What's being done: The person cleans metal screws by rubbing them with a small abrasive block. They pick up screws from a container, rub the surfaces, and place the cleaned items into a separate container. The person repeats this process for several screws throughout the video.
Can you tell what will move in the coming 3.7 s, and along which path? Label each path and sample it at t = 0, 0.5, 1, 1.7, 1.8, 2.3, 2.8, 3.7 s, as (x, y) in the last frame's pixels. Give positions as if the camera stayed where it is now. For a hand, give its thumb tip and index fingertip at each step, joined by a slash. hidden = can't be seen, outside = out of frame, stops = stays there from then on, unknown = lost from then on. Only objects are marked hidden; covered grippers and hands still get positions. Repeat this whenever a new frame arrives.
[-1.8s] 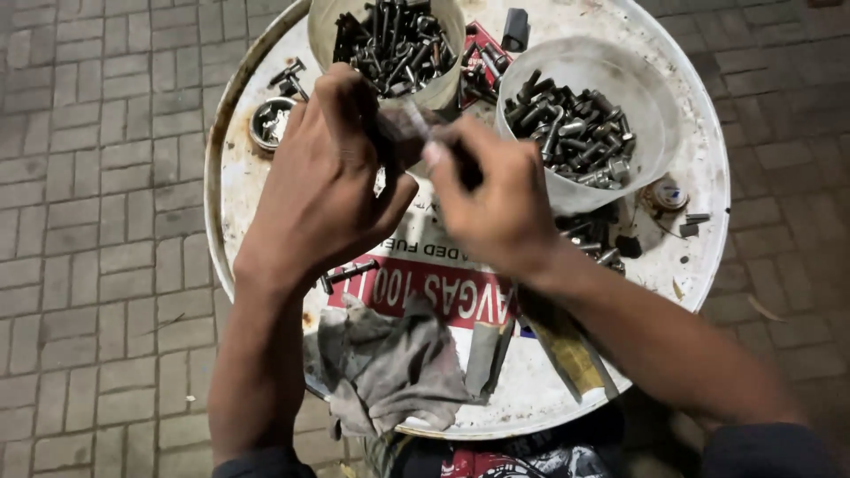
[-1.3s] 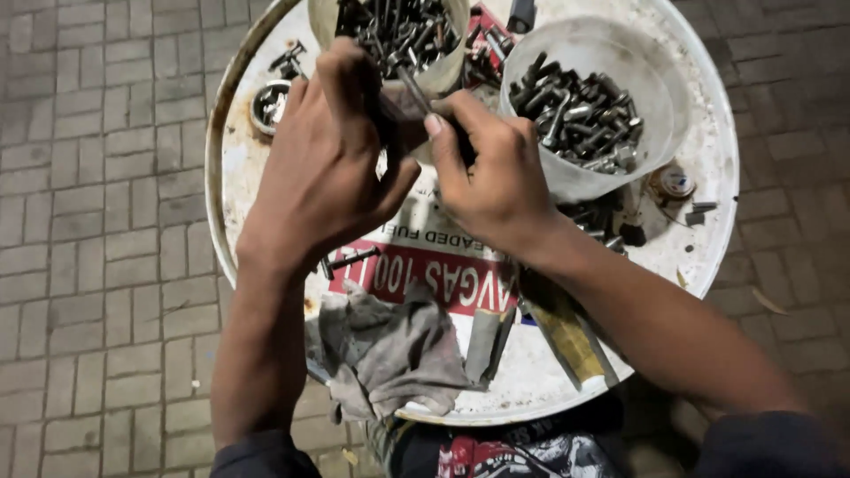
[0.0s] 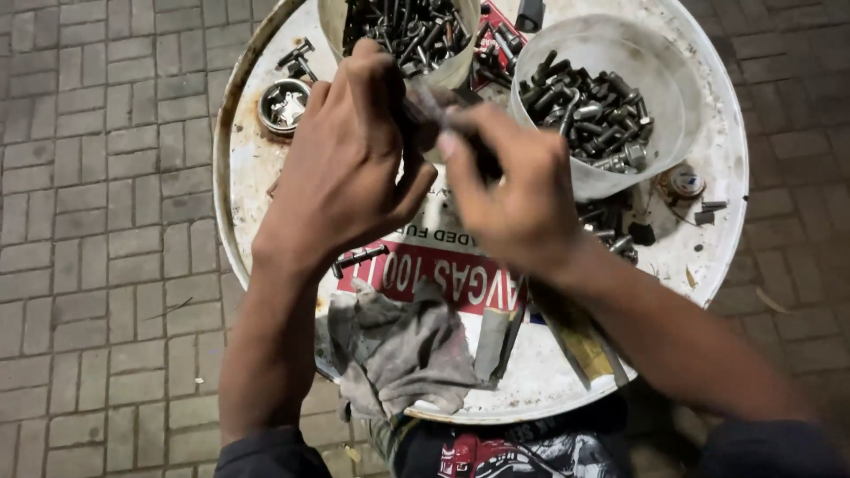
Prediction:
dark abrasive block: (421, 117) (412, 115) (404, 123) (400, 118) stops
left hand: (439, 141)/(399, 83) (418, 139)/(372, 56) (423, 149)/(374, 70) (420, 148)/(376, 55) (422, 150)/(380, 65) (423, 151)/(361, 44) (416, 149)/(367, 47) (422, 149)/(375, 67)
right hand: (444, 141)/(438, 135) (451, 133)/(450, 142) (441, 141)/(441, 149) (444, 143)/(440, 122) (444, 146)/(441, 125) (444, 155)/(440, 135) stops

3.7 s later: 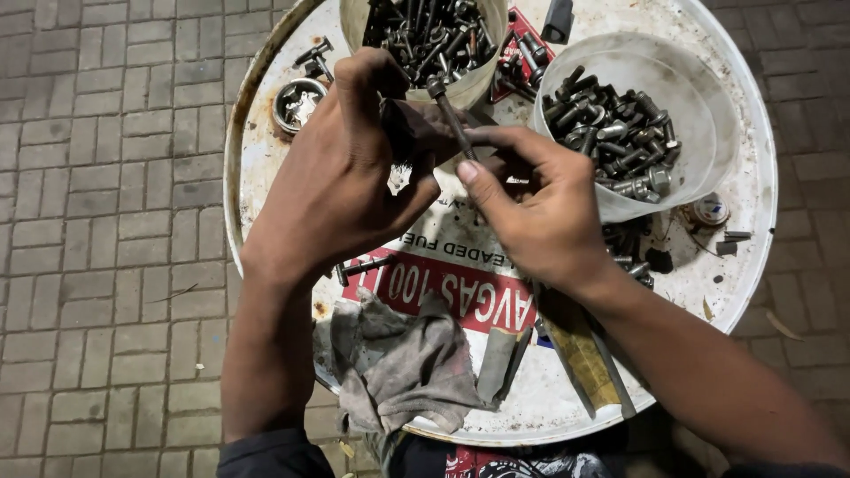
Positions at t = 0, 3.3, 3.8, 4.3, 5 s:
dark abrasive block: (417, 130) hidden hidden (439, 134) (427, 135)
long metal screw: (452, 121) hidden hidden (476, 126) (464, 123)

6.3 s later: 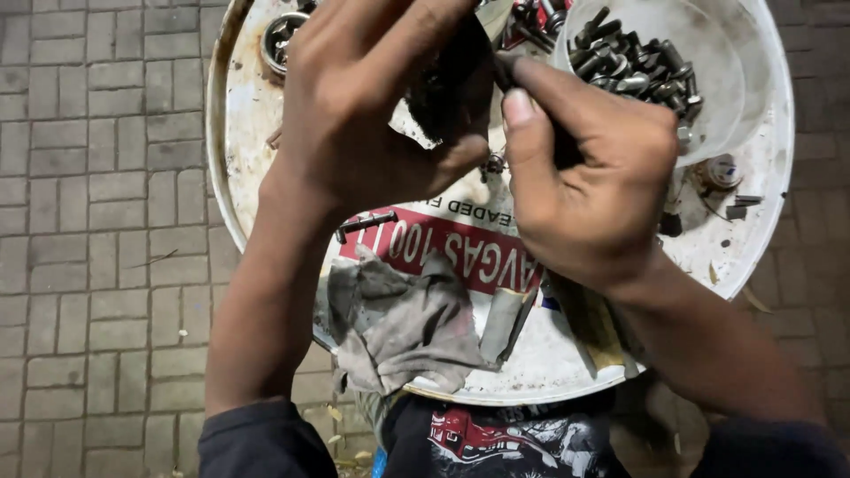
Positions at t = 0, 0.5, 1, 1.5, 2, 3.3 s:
dark abrasive block: (454, 82) (451, 76) (453, 84) (456, 86) (454, 77) (447, 57)
long metal screw: (502, 72) (491, 95) (498, 83) (505, 68) (507, 60) (493, 92)
left hand: (498, 135)/outside (487, 126)/outside (490, 140)/(459, 25) (500, 154)/outside (505, 133)/outside (494, 99)/outside
right hand: (521, 97)/(491, 70) (507, 117)/(479, 114) (482, 121)/(470, 137) (526, 106)/(505, 64) (529, 101)/(509, 58) (505, 128)/(486, 82)

